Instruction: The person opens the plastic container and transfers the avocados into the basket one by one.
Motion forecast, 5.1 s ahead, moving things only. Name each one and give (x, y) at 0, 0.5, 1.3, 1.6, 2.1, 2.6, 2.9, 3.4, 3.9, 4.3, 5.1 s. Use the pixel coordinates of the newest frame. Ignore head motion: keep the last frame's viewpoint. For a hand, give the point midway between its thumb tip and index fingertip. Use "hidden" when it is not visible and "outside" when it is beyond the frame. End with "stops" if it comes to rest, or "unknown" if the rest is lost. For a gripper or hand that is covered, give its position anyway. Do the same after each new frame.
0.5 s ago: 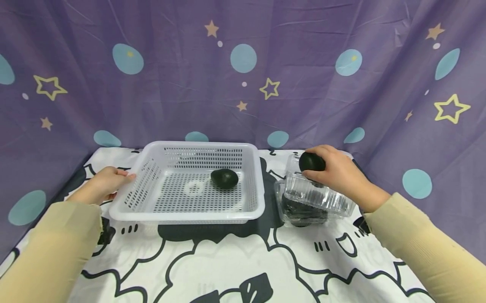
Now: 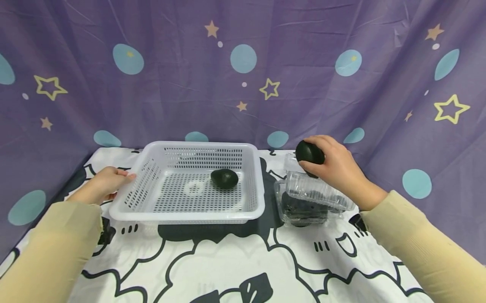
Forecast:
dark green avocado: (310, 155) (304, 149) (297, 135) (289, 137) (267, 147) (250, 158) (242, 165) (234, 172) (229, 174) (222, 174) (208, 172)
clear plastic clamshell container: (319, 185) (316, 177) (314, 168) (303, 164) stops
right hand: (297, 152) (291, 147) (286, 133) (277, 135) (255, 146) (236, 157) (227, 164) (220, 171) (215, 173) (209, 174) (193, 171)

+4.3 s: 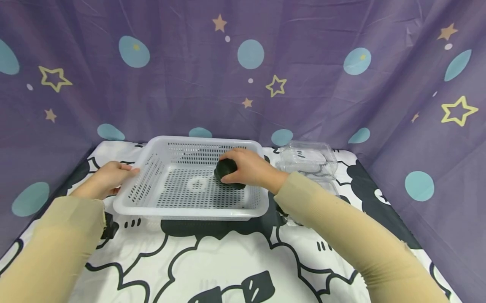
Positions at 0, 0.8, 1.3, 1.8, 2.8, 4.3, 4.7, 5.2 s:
dark green avocado: (227, 171) (212, 169) (208, 172) (209, 176) (217, 183) (222, 184) stops
dark green avocado: (229, 176) (229, 176) (229, 176) (232, 172) (235, 167) (236, 171) stops
right hand: (214, 171) (198, 167) (194, 171) (195, 176) (202, 184) (197, 158) (203, 152) (223, 154)

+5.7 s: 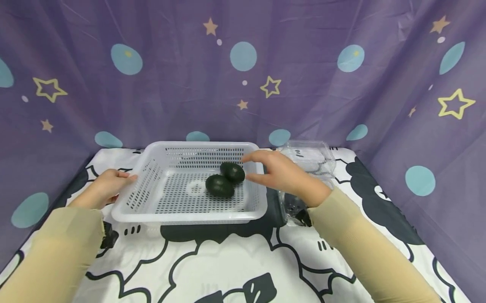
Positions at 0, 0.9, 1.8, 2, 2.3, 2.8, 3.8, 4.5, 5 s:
left hand: (127, 178) (127, 178) (128, 177) (128, 177) (126, 178) (126, 177) (217, 163) (258, 182) (285, 203)
right hand: (237, 169) (281, 194) (298, 209) (298, 208) (297, 206) stops

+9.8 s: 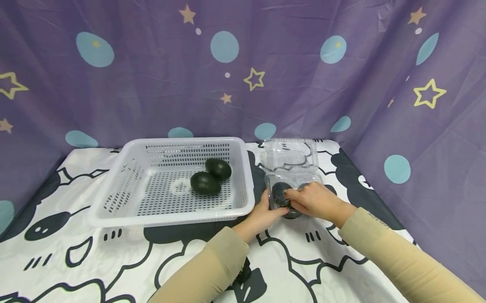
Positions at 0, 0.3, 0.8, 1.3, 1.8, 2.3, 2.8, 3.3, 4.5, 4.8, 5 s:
clear plastic clamshell container: (295, 192) (295, 191) (296, 190) (297, 191) (298, 191) (299, 186) (298, 183) (297, 180) stops
dark green avocado: (305, 186) (305, 186) (305, 186) (305, 186) (305, 186) (305, 186) (305, 186) (305, 186) (305, 186) (316, 201) (314, 201)
right hand: (285, 200) (281, 199) (280, 195) (284, 194) (312, 192) (326, 168) (326, 149) (317, 152) (302, 182) (298, 189) (295, 193)

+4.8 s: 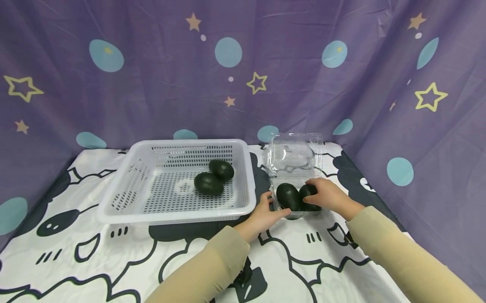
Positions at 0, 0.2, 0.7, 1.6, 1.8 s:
dark green avocado: (309, 197) (308, 197) (307, 197) (307, 186) (304, 181)
left hand: (274, 200) (274, 200) (274, 200) (281, 198) (284, 195)
right hand: (299, 190) (296, 194) (295, 195) (294, 179) (292, 174)

